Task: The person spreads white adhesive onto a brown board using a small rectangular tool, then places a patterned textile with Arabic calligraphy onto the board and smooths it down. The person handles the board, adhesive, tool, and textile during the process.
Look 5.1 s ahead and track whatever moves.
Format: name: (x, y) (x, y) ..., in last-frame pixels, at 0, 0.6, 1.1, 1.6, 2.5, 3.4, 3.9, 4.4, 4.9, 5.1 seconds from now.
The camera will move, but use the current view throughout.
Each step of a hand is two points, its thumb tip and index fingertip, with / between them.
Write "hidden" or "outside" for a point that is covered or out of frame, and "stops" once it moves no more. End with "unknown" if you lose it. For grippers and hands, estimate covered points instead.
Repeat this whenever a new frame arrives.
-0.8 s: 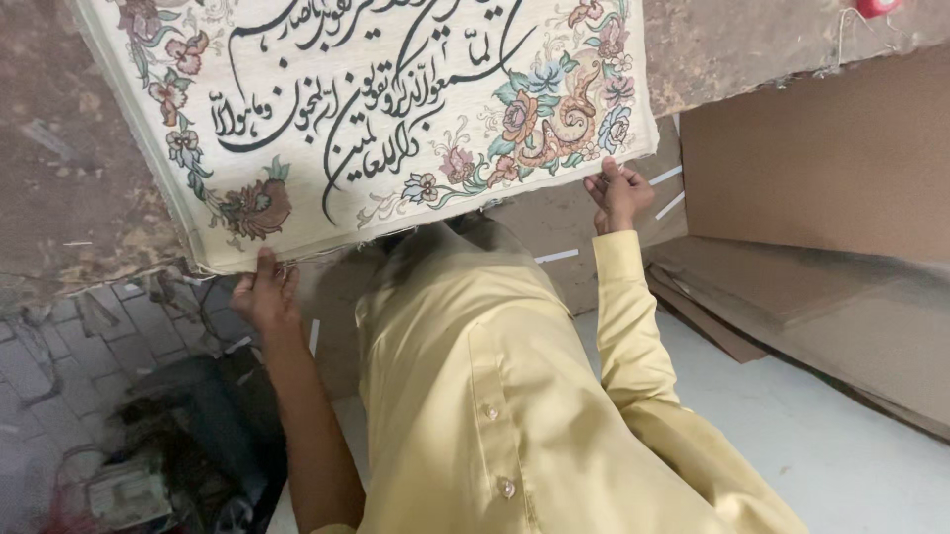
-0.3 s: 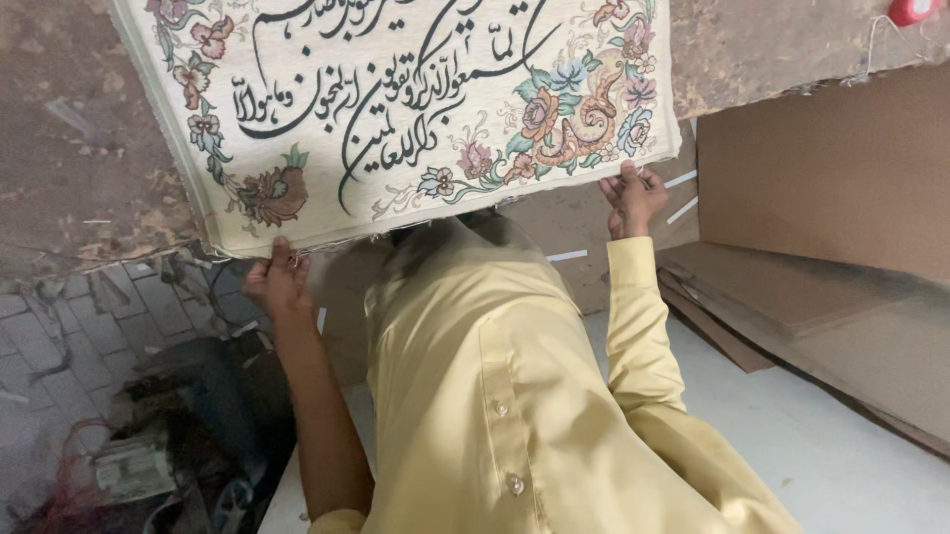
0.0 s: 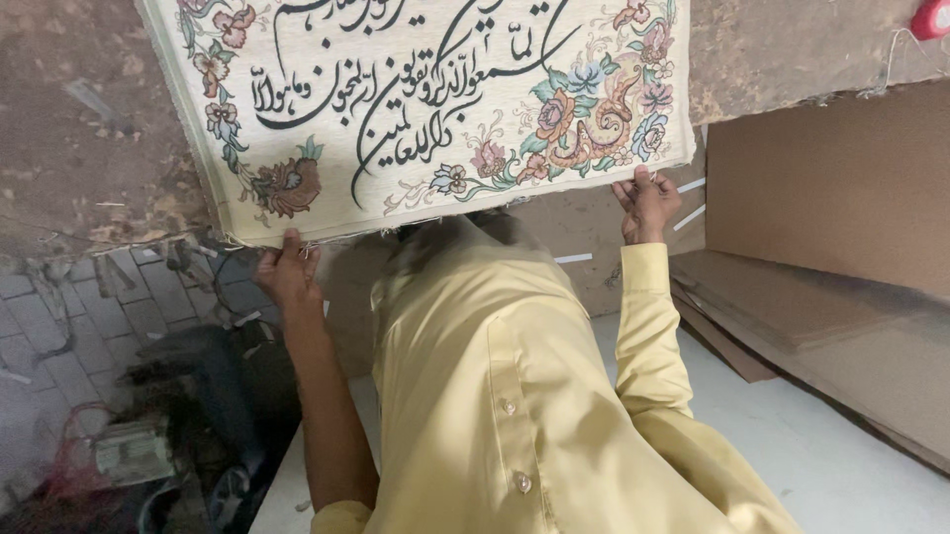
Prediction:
floral textile with Arabic calligraphy: (420, 71) (435, 78) (438, 77) (431, 76) (423, 77) (424, 77) (433, 80) (439, 71) (422, 74) (418, 75)
right hand: (642, 152)/(648, 160) (640, 148)/(645, 151) (634, 149)/(637, 157) (632, 154)/(636, 161) (635, 156)/(638, 166) (640, 158)/(640, 153) (636, 152)/(643, 145) (636, 155)/(638, 141) (640, 157)/(640, 148) (644, 158)/(641, 153)

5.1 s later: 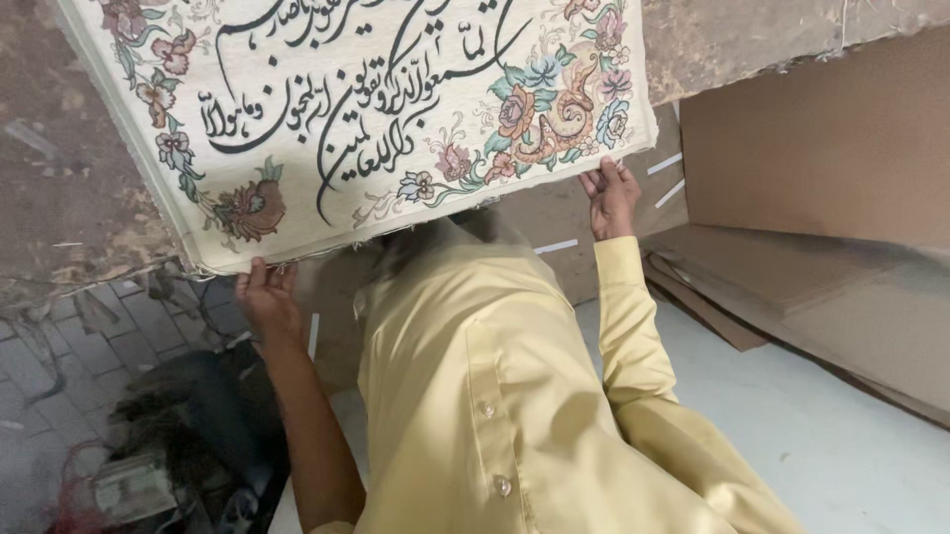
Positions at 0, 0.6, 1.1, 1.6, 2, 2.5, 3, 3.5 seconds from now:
floral textile with Arabic calligraphy: (371, 83) (375, 85) (372, 83) (359, 46) (364, 50) (366, 51) (362, 48) (359, 64)
left hand: (253, 248)/(252, 241) (252, 246)/(247, 240) (253, 250)/(249, 240) (250, 251)/(238, 241) stops
right hand: (607, 144)/(605, 139) (606, 142)/(606, 138) (605, 149)/(614, 147) outside outside outside outside (640, 19)/outside

